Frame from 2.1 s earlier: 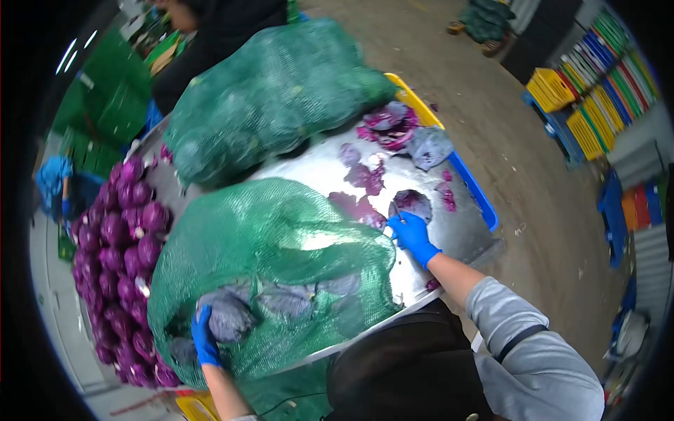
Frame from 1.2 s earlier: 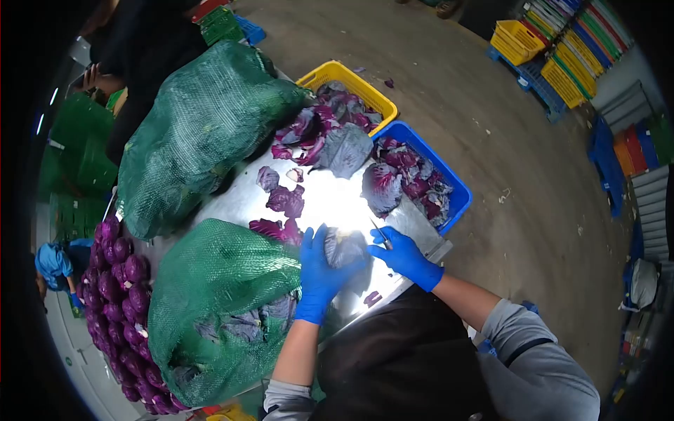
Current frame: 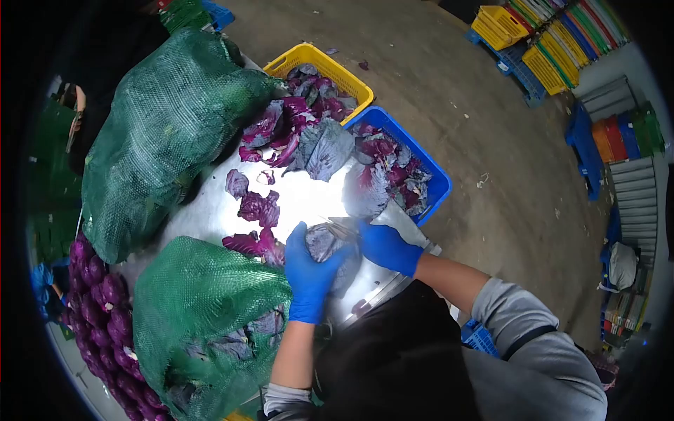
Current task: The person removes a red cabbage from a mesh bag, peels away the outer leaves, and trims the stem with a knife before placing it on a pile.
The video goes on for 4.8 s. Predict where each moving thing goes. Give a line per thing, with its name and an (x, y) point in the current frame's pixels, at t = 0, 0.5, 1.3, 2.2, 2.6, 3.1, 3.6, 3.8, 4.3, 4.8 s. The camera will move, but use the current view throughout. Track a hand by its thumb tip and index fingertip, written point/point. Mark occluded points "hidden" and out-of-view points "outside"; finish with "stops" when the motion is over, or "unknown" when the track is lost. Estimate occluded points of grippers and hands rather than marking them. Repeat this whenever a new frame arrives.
red cabbage: (329, 253) (321, 264) (330, 266) (344, 269) (343, 271) (336, 266) (349, 267) (350, 275) (349, 272) (337, 273)
curved knife: (345, 228) (372, 225) (334, 243) (339, 246) (359, 209) (363, 234) (344, 238) (351, 232) (330, 246) (358, 210)
left hand: (347, 251)/(303, 225) (322, 266)/(280, 241) (363, 269)/(313, 237) (380, 265)/(337, 238) (369, 286)/(317, 254) (352, 277)/(297, 256) (380, 270)/(339, 248) (374, 285)/(322, 259) (372, 290)/(320, 247) (363, 291)/(310, 254)
right hand: (358, 236)/(359, 228) (382, 236)/(379, 206) (348, 259)/(341, 238) (362, 243)/(348, 235) (364, 213)/(365, 208) (368, 243)/(367, 243) (354, 248)/(347, 235) (357, 236)/(358, 232) (355, 259)/(345, 245) (368, 230)/(372, 209)

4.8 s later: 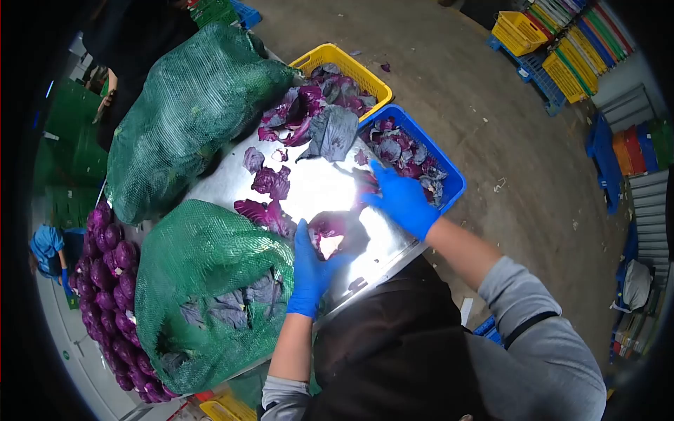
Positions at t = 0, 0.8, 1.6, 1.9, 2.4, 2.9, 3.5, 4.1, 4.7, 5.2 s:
red cabbage: (333, 238) (338, 231) (336, 236) (340, 233) (334, 257) (326, 256) (319, 261) (328, 255) (308, 250) (305, 243)
curved knife: (356, 179) (352, 210) (372, 174) (326, 204) (361, 185) (314, 248) (319, 232) (306, 247) (366, 178) (324, 209)
left hand: (356, 257)/(311, 220) (358, 242)/(307, 213) (358, 253)/(303, 217) (364, 239)/(319, 202) (355, 282)/(302, 240) (347, 271)/(315, 234) (332, 275)/(300, 240) (313, 241)/(306, 229) (280, 244)/(294, 233) (282, 246)/(287, 229)
right hand: (364, 197)/(371, 180) (356, 222)/(355, 204) (374, 188)/(385, 174) (344, 230)/(340, 204) (373, 207)/(374, 189) (342, 254)/(326, 228) (343, 241)/(335, 226) (341, 254)/(323, 231) (367, 195)/(365, 184) (327, 240)/(320, 213)

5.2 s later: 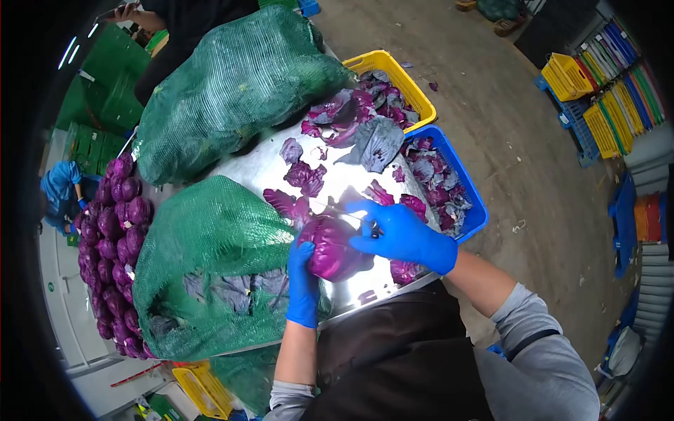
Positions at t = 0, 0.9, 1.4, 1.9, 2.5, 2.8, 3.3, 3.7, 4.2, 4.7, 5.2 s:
red cabbage: (330, 247) (339, 261) (329, 270) (310, 255) (319, 243) (315, 240) (335, 255) (301, 255) (222, 274) (113, 292) (83, 277)
curved knife: (358, 220) (345, 224) (343, 226) (343, 237) (359, 216) (374, 211) (370, 206) (326, 219) (391, 217) (374, 215) (334, 235)
left hand: (307, 246)/(314, 230) (320, 268)/(322, 233) (334, 265)/(342, 245) (334, 258)/(329, 240) (281, 261)/(298, 232) (307, 276)/(283, 224) (349, 305)/(288, 224) (289, 298)/(278, 250) (187, 308)/(189, 277) (98, 307)/(108, 295) (82, 308)/(80, 291)
right hand: (355, 251)/(353, 222) (362, 243)/(360, 228) (342, 236)/(332, 216) (359, 261)/(354, 249) (358, 257)/(344, 211) (355, 255)/(358, 247) (369, 231)/(351, 229) (323, 280)/(311, 218) (378, 192)/(373, 193) (365, 216)/(367, 222) (332, 221)/(328, 230)

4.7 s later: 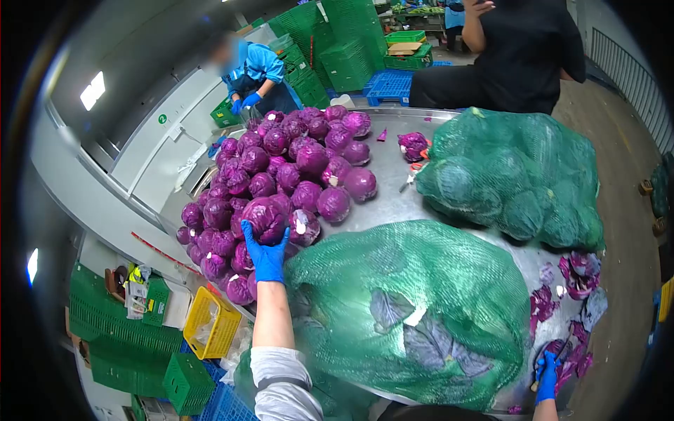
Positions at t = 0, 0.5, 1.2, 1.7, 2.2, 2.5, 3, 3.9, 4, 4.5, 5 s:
red cabbage: (264, 220) (227, 162) (231, 148) stops
red cabbage: hidden hidden (311, 334) (311, 334) (311, 334) (311, 334) (371, 298) (510, 358) (507, 359) (513, 354) (518, 358)
curved knife: (555, 356) (542, 359) (549, 357) (551, 349) (553, 345) (550, 346) (566, 349) (551, 383) (557, 382) (542, 367) (558, 373)
open green mesh bag: (405, 310) (405, 310) (405, 310) (402, 311) (413, 310) (431, 318) stops
left hand: (242, 221)/(260, 218) (199, 185)/(213, 170) (253, 190)/(268, 189) (283, 299)/(277, 300) (296, 262)/(301, 261) (406, 323)/(407, 286) (415, 331)/(412, 302) (555, 369)/(546, 355) (552, 370)/(539, 362) (559, 359)/(547, 338) (549, 379)/(551, 357)
right hand: (549, 353)/(546, 358) (545, 347)/(543, 353) (551, 350)/(548, 356) (546, 347)/(543, 351) (544, 346)/(540, 351) (542, 345)/(538, 350) (557, 353)/(554, 352) (551, 387)/(556, 381) (553, 392)/(555, 387) (538, 375)/(537, 376) (553, 381)/(562, 364)

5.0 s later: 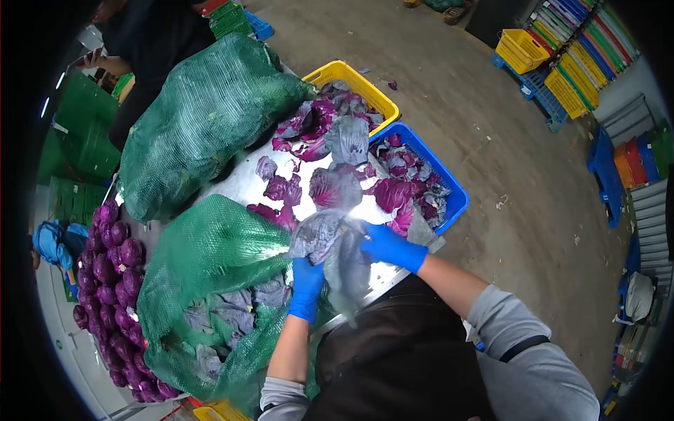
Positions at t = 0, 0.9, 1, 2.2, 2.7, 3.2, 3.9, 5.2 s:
red cabbage: (326, 244) (338, 244) (338, 245) (347, 250) (346, 242) (333, 256) (338, 243) (330, 269)
curved knife: (358, 230) (399, 186) (402, 193) (358, 191) (350, 221) (362, 173) (332, 225) (349, 224)
large gray cabbage leaf: hidden (360, 188) (352, 187) (276, 195) stops
round purple cabbage leaf: hidden hidden hidden hidden hidden (375, 201) (378, 168) (378, 168)
left hand: (335, 253)/(317, 232) (353, 247)/(313, 219) (355, 243)/(315, 216) (356, 270)/(327, 220) (368, 243)/(320, 215) (342, 263)/(305, 237) (358, 239)/(327, 212) (344, 283)/(303, 244)
right hand: (361, 241)/(352, 219) (402, 202)/(411, 199) (388, 210)/(396, 207) (360, 211)/(363, 203) (354, 235)/(363, 222) (373, 199)/(375, 169) (350, 236)/(347, 208) (353, 221)/(359, 219)

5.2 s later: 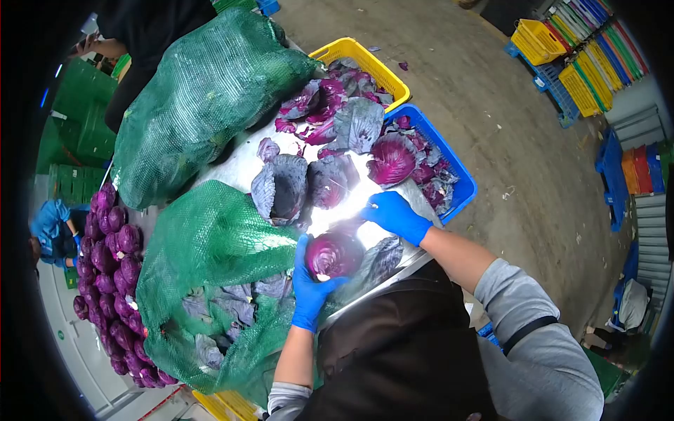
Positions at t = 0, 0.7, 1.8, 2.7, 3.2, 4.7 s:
red cabbage: (333, 258) (330, 241) (305, 230) (330, 227) (337, 226) (332, 235)
curved knife: (356, 216) (314, 231) (308, 194) (356, 185) (332, 222) (306, 231)
left hand: (350, 281)/(307, 237) (323, 247)/(305, 216) (267, 233)/(303, 210) (352, 278)/(277, 224) (361, 230)/(311, 208) (360, 243)/(310, 215)
right hand: (361, 213)/(367, 211) (349, 237)/(331, 220) (336, 236)/(315, 197) (366, 210)/(350, 217) (355, 232)/(355, 195) (332, 235)/(322, 222)

